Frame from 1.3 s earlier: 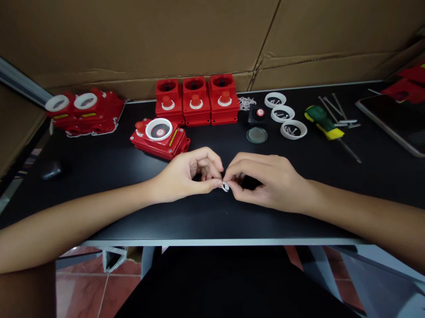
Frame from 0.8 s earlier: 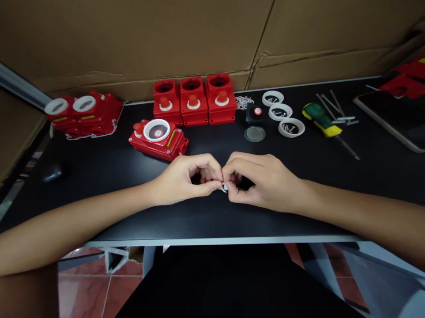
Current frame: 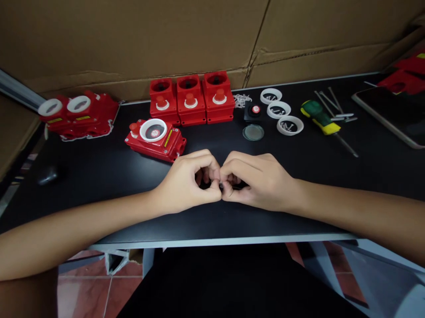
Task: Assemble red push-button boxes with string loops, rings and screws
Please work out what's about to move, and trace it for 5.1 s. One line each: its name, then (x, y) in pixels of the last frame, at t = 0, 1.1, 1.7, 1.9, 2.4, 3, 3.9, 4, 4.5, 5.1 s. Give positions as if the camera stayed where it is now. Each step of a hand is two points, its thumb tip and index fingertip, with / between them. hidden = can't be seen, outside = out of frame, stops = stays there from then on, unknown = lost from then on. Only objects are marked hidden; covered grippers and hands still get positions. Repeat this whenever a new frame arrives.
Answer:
white string: (221, 185) (220, 178) (212, 175) (211, 174) (216, 167) (211, 192) (184, 162) stops
small metal hammer: hidden hidden (233, 182) (232, 182) (235, 162) (356, 33) (359, 81) (362, 82) (344, 100) hidden
left hand: (217, 184)/(214, 184) (207, 184)/(203, 185) (205, 181)/(200, 180) (205, 173)/(198, 176) (204, 176)/(198, 177) (202, 187)/(203, 187) (207, 190)/(209, 198) (206, 190)/(209, 199) (206, 190)/(209, 199) (210, 196)/(210, 206)
right hand: (226, 176)/(226, 182) (235, 172)/(233, 177) (225, 179)/(228, 175) (229, 178)/(232, 180) (236, 167)/(234, 169) (325, 62)/(335, 39) (340, 54)/(340, 57) (343, 54)/(344, 61) (320, 88)/(339, 89) (318, 79)/(316, 80)

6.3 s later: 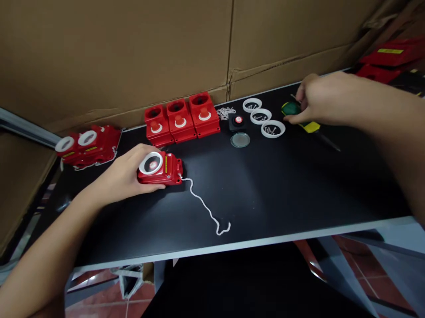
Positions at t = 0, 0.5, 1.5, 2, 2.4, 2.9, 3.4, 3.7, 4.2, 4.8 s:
green and yellow screwdriver: (307, 124) (284, 137) (225, 172) (230, 169) (230, 164) (229, 165) (229, 164) (229, 165) (228, 164) (230, 167)
left hand: (166, 185)/(160, 157) (167, 186)/(161, 158) (168, 187)/(164, 157) (171, 181)/(164, 153) (170, 179)/(161, 150) (173, 181)/(164, 153) stops

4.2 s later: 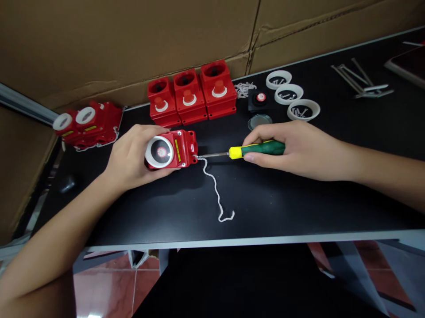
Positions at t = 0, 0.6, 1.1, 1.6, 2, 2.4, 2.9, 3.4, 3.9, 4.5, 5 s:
green and yellow screwdriver: (244, 151) (247, 155) (245, 148) (245, 154) (243, 149) (246, 143) (246, 148) (246, 142) (247, 149) (249, 155) (248, 153)
right hand: (239, 159)/(243, 157) (238, 159)/(243, 164) (240, 160)/(236, 149) (239, 142)/(238, 154) (240, 155)/(235, 144) (240, 140)/(238, 135) (239, 146)/(237, 146) (243, 153)/(239, 136) (240, 145)/(236, 141) (238, 147)/(235, 152) (239, 168)/(229, 146)

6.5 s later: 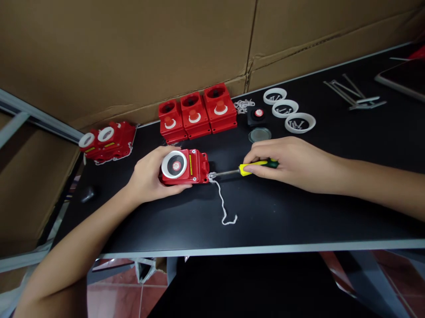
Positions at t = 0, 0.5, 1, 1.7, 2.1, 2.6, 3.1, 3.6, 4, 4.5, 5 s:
green and yellow screwdriver: (252, 168) (257, 169) (260, 173) (258, 176) (260, 174) (260, 175) (263, 176) (256, 192) (258, 196) (260, 196) (255, 177)
small silver screw: hidden hidden hidden hidden hidden hidden (215, 181) (213, 191) (212, 199) (215, 199) (210, 207)
left hand: (190, 185)/(181, 152) (194, 189)/(183, 155) (194, 192)/(184, 157) (192, 190)/(181, 154) (193, 191)/(185, 155) (193, 191)/(183, 155) (192, 187)/(183, 152) (197, 201)/(213, 210) (198, 201)/(203, 214) (201, 205)/(198, 208) (208, 213)/(205, 213)
right hand: (242, 170)/(245, 174) (245, 169)/(255, 179) (248, 186)/(252, 178) (245, 182)/(249, 185) (246, 185)/(246, 181) (246, 186)/(243, 176) (251, 187)/(251, 181) (245, 203)/(247, 198) (246, 206)/(249, 201) (250, 204)/(252, 201) (236, 189)/(236, 184)

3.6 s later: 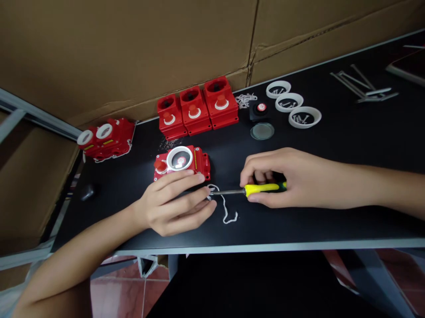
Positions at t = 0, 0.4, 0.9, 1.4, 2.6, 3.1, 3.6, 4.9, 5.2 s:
white string: (224, 202) (223, 201) (222, 199) (222, 200) (223, 207) (222, 207) (223, 207) (250, 60) (254, 56)
green and yellow screwdriver: (258, 189) (260, 193) (261, 193) (257, 175) stops
small silver screw: (214, 188) (212, 197) (215, 197) (210, 206) (264, 162) (288, 151) (314, 139) stops
left hand: (197, 199)/(214, 208) (198, 199)/(203, 212) (201, 203)/(198, 206) (209, 211)/(206, 211) (211, 216)/(202, 226) (210, 221)/(216, 222) (205, 216)/(213, 218) (158, 166)/(169, 170) (156, 164)/(168, 163)
right hand: (246, 201)/(248, 195) (248, 204)/(251, 199) (252, 201)/(254, 199) (237, 186)/(237, 181) (268, 157)/(267, 160) (293, 138)/(336, 129) (303, 111)/(340, 111) (250, 45)/(256, 50) (248, 40)/(259, 42)

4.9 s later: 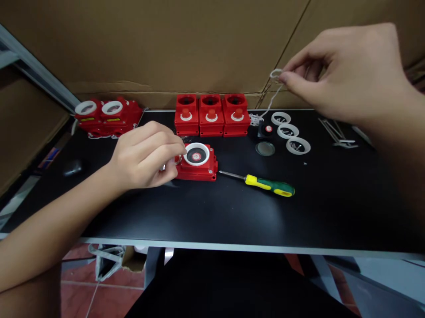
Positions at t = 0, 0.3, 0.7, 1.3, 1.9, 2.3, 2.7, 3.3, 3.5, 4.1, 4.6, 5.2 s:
red push-button box with white ring: (193, 163) (193, 163) (193, 163) (196, 163) (198, 163) (204, 173) (216, 186) (214, 184) (213, 184) (211, 182) (207, 177) (208, 178)
white string: (274, 87) (274, 85) (259, 105) hidden hidden hidden hidden hidden hidden hidden hidden hidden
green and yellow screwdriver: (259, 183) (259, 183) (259, 183) (259, 183) (272, 167) (307, 65) hidden (297, 114) (292, 111) (301, 134) (272, 130) (263, 128)
left hand: (174, 155)/(187, 160) (172, 152)/(186, 154) (178, 151)/(185, 146) (195, 177)/(197, 151) (199, 179)/(201, 151) (207, 191)/(209, 160) (216, 208)/(223, 170) (213, 205)/(219, 169) (212, 206)/(218, 168) (210, 202)/(216, 165) (205, 197)/(210, 162) (204, 197)/(209, 159)
right hand: (279, 75)/(280, 81) (275, 71)/(279, 76) (283, 75)/(282, 77) (266, 163)/(269, 161) (286, 172)/(286, 165) (310, 55)/(305, 51) unknown

